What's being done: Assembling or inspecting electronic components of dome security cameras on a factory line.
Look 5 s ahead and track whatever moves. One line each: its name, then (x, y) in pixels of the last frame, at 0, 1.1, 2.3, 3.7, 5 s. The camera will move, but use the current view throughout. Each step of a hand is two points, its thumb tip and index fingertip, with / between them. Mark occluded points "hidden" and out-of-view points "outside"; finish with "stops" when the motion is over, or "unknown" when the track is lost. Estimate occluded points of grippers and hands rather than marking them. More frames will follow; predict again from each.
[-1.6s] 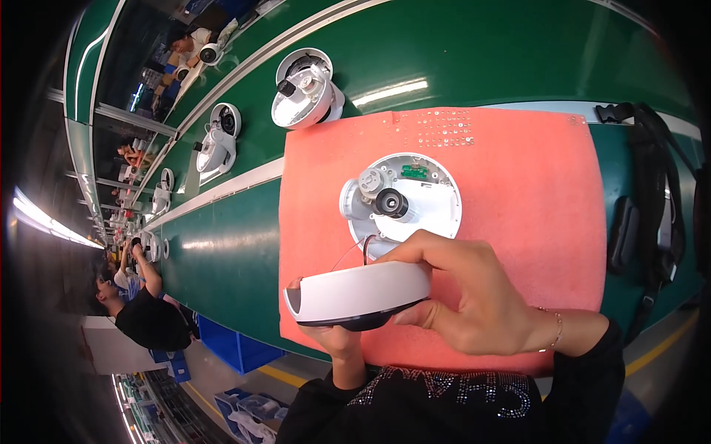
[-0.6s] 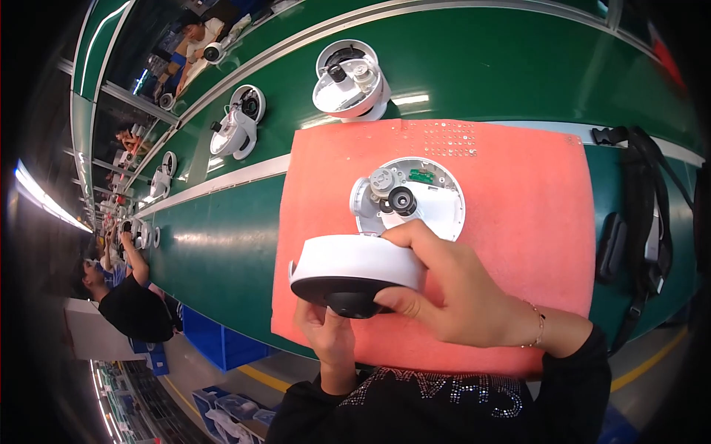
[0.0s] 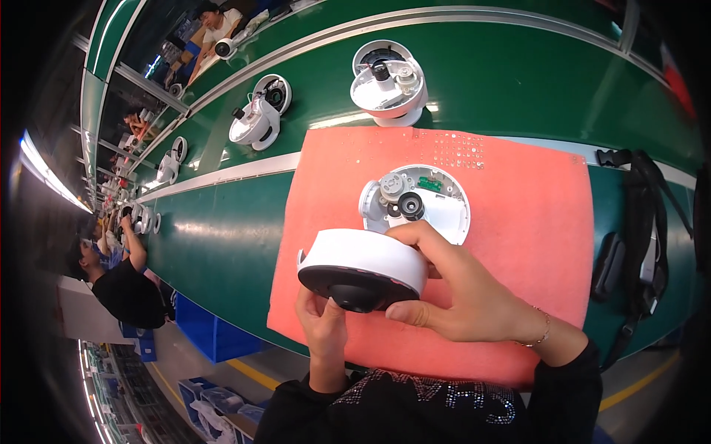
white camera cover with black face: (361, 270) (182, 252) stops
white camera base with lens and motor: (416, 206) (244, 224) (199, 243) stops
white camera cover with black face: (382, 54) (382, 54) (336, 288) (328, 321) (352, 344)
white camera base with lens and motor: (389, 91) (389, 91) (362, 252) (357, 271) (357, 271)
left hand: (335, 300)/(326, 267) (229, 283)/(243, 265) (269, 260)/(317, 249) (244, 308)/(297, 283) (288, 302)/(303, 259)
right hand: (389, 305)/(387, 245) (240, 221)/(257, 206) (416, 245)/(405, 195) (290, 291)/(279, 284) (262, 191)/(280, 160)

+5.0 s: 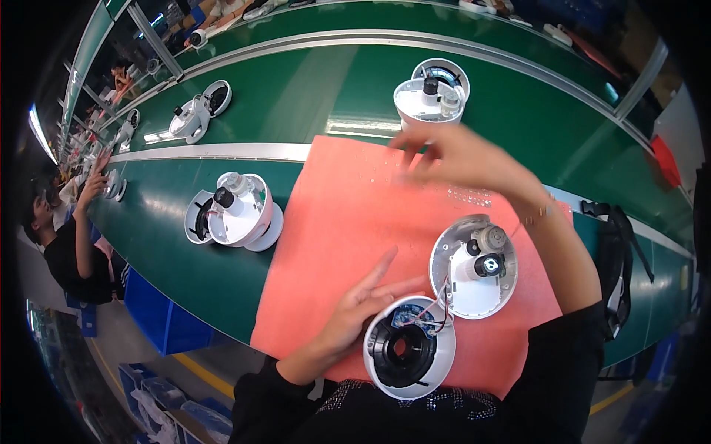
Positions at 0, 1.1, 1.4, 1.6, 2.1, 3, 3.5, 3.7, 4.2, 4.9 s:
white camera cover with black face: (409, 346) (422, 344) (413, 350) (427, 351) (471, 354) (459, 354) (459, 356) (458, 349) (450, 338) (462, 279)
white camera cover with black face: (442, 78) (307, 172) stops
white camera base with lens and motor: (429, 105) (367, 200) stops
left hand: (395, 296)/(396, 252) (404, 294)/(422, 288) (398, 290)/(413, 295) (408, 295)/(424, 301) (429, 358)/(454, 317) (425, 353)/(429, 329) (421, 354)/(434, 328) (424, 353)/(433, 325) (426, 356)/(419, 324) (455, 319)/(442, 295)
right hand: (406, 168)/(410, 143) (416, 200)/(401, 172) (439, 357)/(429, 310) (427, 394)/(410, 382) (490, 381)/(504, 336) (489, 366)/(492, 324) (491, 387)/(498, 332) (500, 373)/(500, 326) (486, 363)/(504, 312) (505, 338)/(526, 249)

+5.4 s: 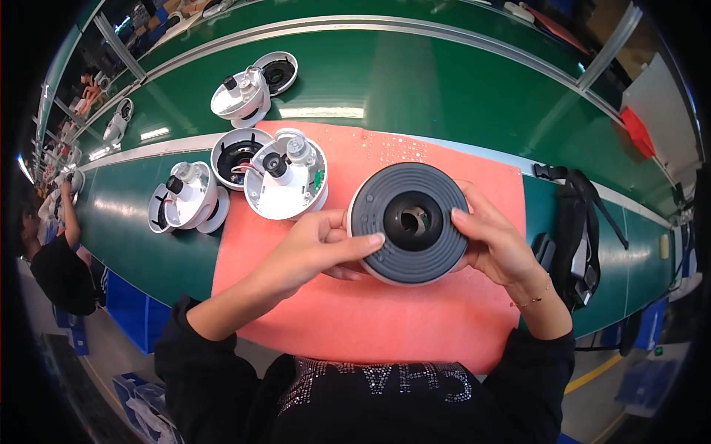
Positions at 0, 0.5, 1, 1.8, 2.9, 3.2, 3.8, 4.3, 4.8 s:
white camera cover with black face: (408, 223) (410, 289) (415, 289) (408, 322) (404, 343) (406, 349) (416, 360) (402, 348) (399, 323)
left hand: (377, 235)/(372, 244) (359, 294)/(362, 264) (367, 304)/(364, 268) (369, 351)/(370, 312) (346, 334)/(344, 336) (349, 336)/(344, 340) (353, 337)/(349, 344) (360, 336)/(359, 314) (355, 326)/(362, 283)
right hand: (455, 211)/(437, 191) (440, 317)/(440, 257) (456, 320)/(449, 263) (443, 337)/(435, 292) (440, 349)/(424, 302) (462, 348)/(424, 312) (468, 359)/(427, 319) (432, 346)/(442, 328) (444, 339)/(431, 297)

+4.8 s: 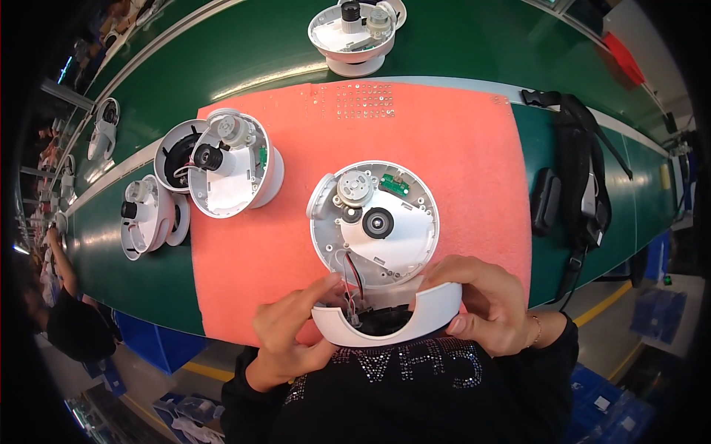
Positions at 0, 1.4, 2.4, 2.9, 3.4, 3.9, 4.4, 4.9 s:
white camera cover with black face: (387, 315) (372, 317) (382, 188) (394, 245) (356, 234) (347, 228) (350, 250) (368, 317)
white camera cover with black face: (391, 11) (391, 11) (391, 11) (391, 11) (391, 11) (391, 11) (470, 81) (468, 82)
white camera base with lens and motor: (352, 38) (352, 38) (352, 38) (352, 38) (352, 38) (518, 49) (528, 148) (518, 147)
left hand: (341, 317)/(335, 273) (344, 328)/(310, 284) (330, 274)/(298, 210) (361, 292)/(364, 263) (353, 284)/(333, 252) (312, 269)/(318, 246) (344, 303)/(333, 258) (361, 347)/(348, 305)
right hand: (441, 332)/(418, 284) (421, 324)/(393, 265) (441, 160)/(409, 148) (472, 254)/(421, 163) (447, 221)/(407, 133) (530, 65)/(520, 66) (552, 181)/(568, 145) (422, 347)/(406, 268)

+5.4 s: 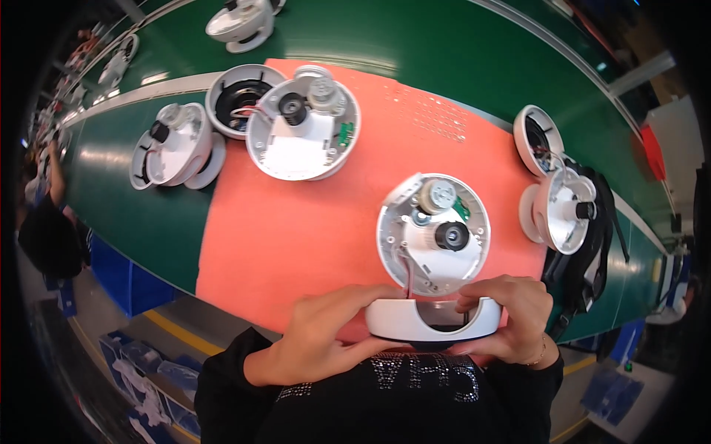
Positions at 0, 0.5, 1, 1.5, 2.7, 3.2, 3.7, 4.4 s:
white camera cover with black face: (432, 322) (294, 281) (114, 251) (120, 233) (120, 233) (120, 233) (120, 233) hidden
white camera base with lens and motor: (433, 233) (407, 260) (150, 244) (159, 237) stops
white camera cover with black face: (539, 140) (539, 140) (539, 140) (539, 140) (501, 128) (394, 224) (455, 322) (480, 319)
white camera base with lens and motor: (560, 210) (560, 210) (560, 210) (560, 210) (530, 215) (503, 218) stops
left hand: (396, 340)/(391, 292) (300, 284)/(324, 260) (147, 247)/(154, 225) (172, 301)/(181, 279) (466, 156)/(454, 126) (387, 279)/(351, 230) (386, 318)/(390, 273) (420, 331)/(445, 288)
right hand: (446, 352)/(463, 290) (456, 282)/(460, 208) (173, 258)/(177, 198) (309, 182)/(326, 170) (548, 247)/(563, 201) (538, 309)/(567, 234) (461, 367)/(456, 319) (481, 360)/(506, 312)

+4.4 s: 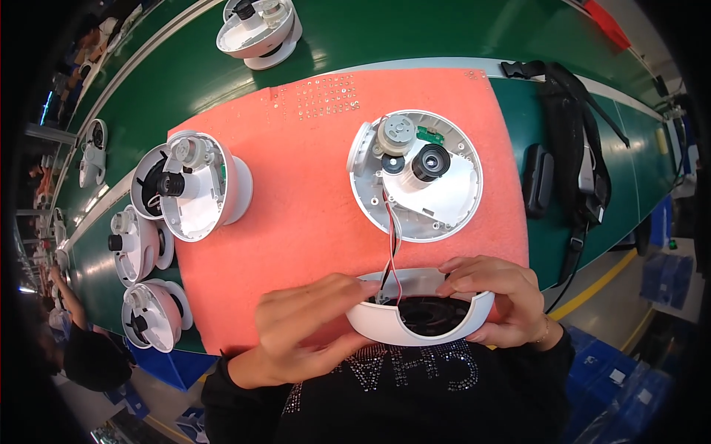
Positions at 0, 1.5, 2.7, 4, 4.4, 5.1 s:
white camera cover with black face: (420, 307) (410, 274) (451, 211) (430, 286) (434, 281) (439, 262)
left hand: (371, 330)/(368, 284) (382, 311)/(348, 246) (444, 251)/(413, 208) (373, 301)/(386, 256) (372, 297)/(388, 248) (396, 290)/(391, 229)
right hand: (454, 343)/(459, 287) (447, 309)/(454, 223) (488, 267)/(496, 158) (478, 311)/(474, 254) (458, 323)/(472, 251) (459, 285)/(478, 214)

